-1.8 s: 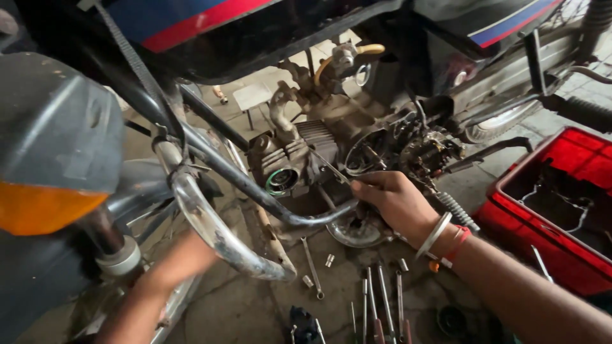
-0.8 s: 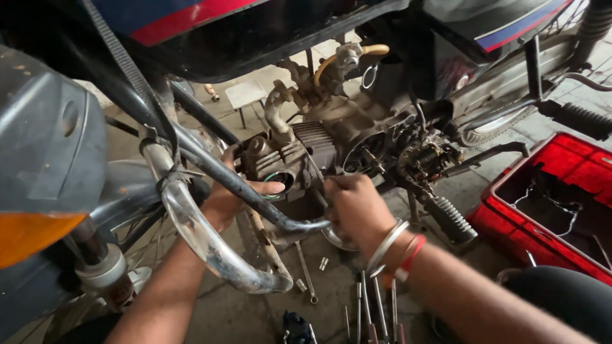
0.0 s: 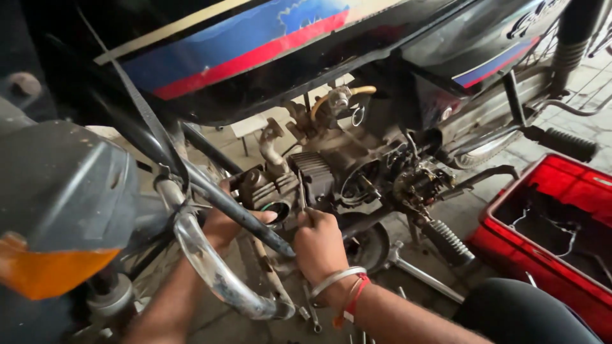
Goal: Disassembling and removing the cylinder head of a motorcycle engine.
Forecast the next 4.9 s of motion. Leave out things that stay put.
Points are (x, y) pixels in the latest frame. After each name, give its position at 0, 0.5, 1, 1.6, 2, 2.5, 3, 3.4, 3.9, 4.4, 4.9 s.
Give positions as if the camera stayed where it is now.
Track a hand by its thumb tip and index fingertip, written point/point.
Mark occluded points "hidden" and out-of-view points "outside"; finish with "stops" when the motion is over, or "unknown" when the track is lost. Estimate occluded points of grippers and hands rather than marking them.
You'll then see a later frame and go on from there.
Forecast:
flat screwdriver: (303, 205) (318, 202) (318, 197) (318, 189) (314, 193) (310, 194) (333, 210) (338, 237) (320, 221) (320, 219) (313, 216)
left hand: (272, 218)/(258, 177) (272, 216)/(249, 172) (268, 217)/(245, 176) (266, 214)/(244, 170) (281, 218)/(244, 175) (277, 217)/(250, 173) (279, 218)/(251, 177) (285, 217)/(251, 174) (284, 215)/(258, 173) (285, 216)/(265, 179) (279, 218)/(263, 180)
right hand: (302, 213)/(298, 217) (324, 206)/(318, 217) (322, 204)/(318, 217) (318, 199)/(314, 215) (313, 200)/(311, 213) (310, 198)/(302, 208) (339, 215)/(340, 232) (338, 244)/(336, 253) (312, 224)/(304, 234) (316, 218)/(310, 231) (308, 215)/(302, 229)

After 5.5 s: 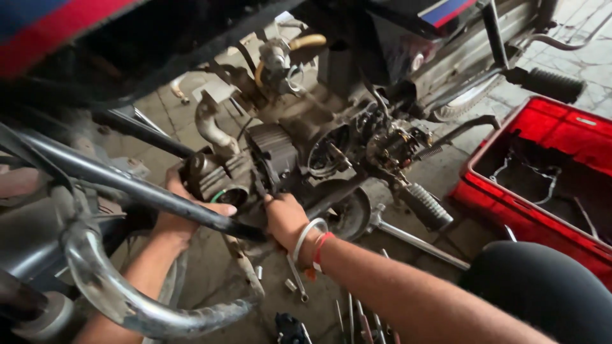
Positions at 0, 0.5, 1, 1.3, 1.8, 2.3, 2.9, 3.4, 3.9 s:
flat screwdriver: (264, 194) (258, 195) (260, 193) (258, 194) (301, 248) (340, 337) (340, 337) (340, 337) hidden
metal cylinder head cover: hidden hidden hidden hidden hidden hidden (328, 327) (576, 177) hidden
left hand: (230, 209)/(204, 164) (228, 208)/(202, 160) (224, 210)/(191, 160) (223, 210)/(189, 158) (228, 212)/(192, 162) (218, 234)/(200, 219) (319, 304)/(315, 288) (309, 285)/(310, 287) (209, 223)/(204, 220)
right hand: (266, 195)/(267, 210) (261, 192)/(258, 207) (262, 196)/(261, 211) (263, 194)/(262, 204) (306, 272)/(312, 257) unknown

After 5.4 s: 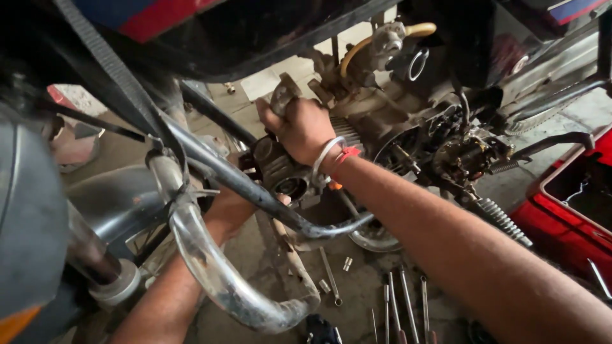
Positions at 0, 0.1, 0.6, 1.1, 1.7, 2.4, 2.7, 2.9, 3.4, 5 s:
cylinder head with intake pipe: (283, 166) (280, 169) (283, 173) (276, 174) (276, 173) (253, 176) (245, 188) (243, 182) (244, 182) (235, 274)
left hand: (283, 200)/(257, 159) (282, 196)/(251, 155) (284, 202)/(261, 160) (282, 200)/(259, 160) (276, 193)/(251, 156) (271, 210)/(251, 183) (244, 223)/(239, 204) (245, 229)/(228, 199) (260, 230)/(218, 188) (245, 305)/(247, 285)
right hand: (258, 110)/(282, 126) (258, 114)/(282, 127) (258, 115)/(281, 128) (253, 114)/(268, 113) (253, 112)/(269, 113) (228, 115)/(250, 128) (217, 129)/(242, 144) (240, 137)/(260, 120) (238, 148)/(245, 136) (218, 188)/(235, 181)

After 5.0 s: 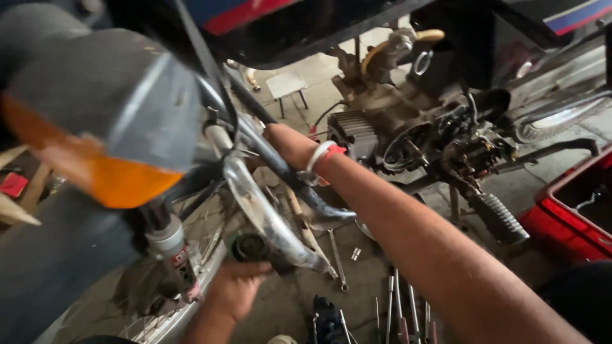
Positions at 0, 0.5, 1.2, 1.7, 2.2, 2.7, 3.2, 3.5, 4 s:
cylinder head with intake pipe: (256, 244) (301, 266) outside outside outside outside outside outside outside
right hand: (251, 161)/(264, 158) (324, 120)/(326, 117) outside outside outside/(611, 313) outside/(597, 299) outside/(591, 297) outside/(580, 291) outside/(550, 281)

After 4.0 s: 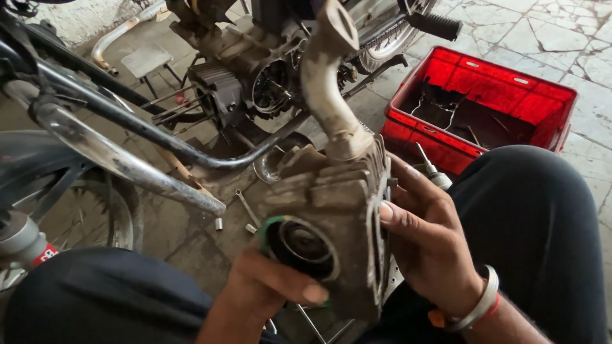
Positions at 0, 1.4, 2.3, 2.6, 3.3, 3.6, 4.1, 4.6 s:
flat screwdriver: hidden hidden (333, 220) (312, 224) (310, 219) (311, 225) (316, 232) (373, 203)
cylinder head with intake pipe: (327, 234) (275, 219) (269, 223) (270, 224) (264, 225) (265, 226) (268, 230) (278, 226)
left hand: (309, 293)/(335, 219) (269, 230)/(272, 231) (263, 233)/(262, 234) (262, 235)/(261, 236) (259, 231)/(258, 230) (261, 233)/(251, 227) (266, 238)/(239, 230) (280, 246)/(244, 220)
right hand: (382, 206)/(362, 148) (304, 278)/(297, 270) (332, 228)/(334, 215) (324, 234)/(322, 222) (315, 230)/(318, 219) (311, 232)/(315, 229) (318, 227)/(325, 240) (375, 211)/(380, 221)

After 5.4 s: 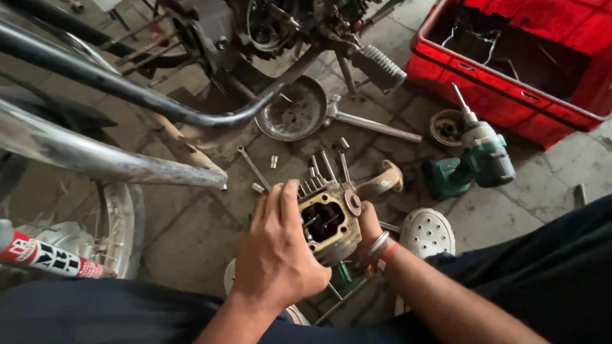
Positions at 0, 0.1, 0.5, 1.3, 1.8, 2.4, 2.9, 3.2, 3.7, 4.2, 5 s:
cylinder head with intake pipe: (323, 222) (329, 221) (343, 217) (349, 191) (356, 195) (345, 180) (334, 209) (351, 213) (475, 101) outside outside
left hand: (314, 243)/(292, 181) (316, 241)/(296, 176) (318, 236)/(315, 168) (297, 242)/(351, 157) (278, 256)/(357, 158) (287, 243)/(349, 160) (292, 286)/(328, 155) (272, 251)/(344, 170) (334, 140)/(344, 119) (281, 98)/(296, 77) (238, 188)/(223, 180)
right hand: (346, 197)/(326, 200) (357, 192)/(329, 195) (364, 172)/(337, 176) (465, 129)/(395, 121) (484, 134)/(400, 130) (423, 152)/(376, 142) (435, 169)/(381, 152) outside unknown

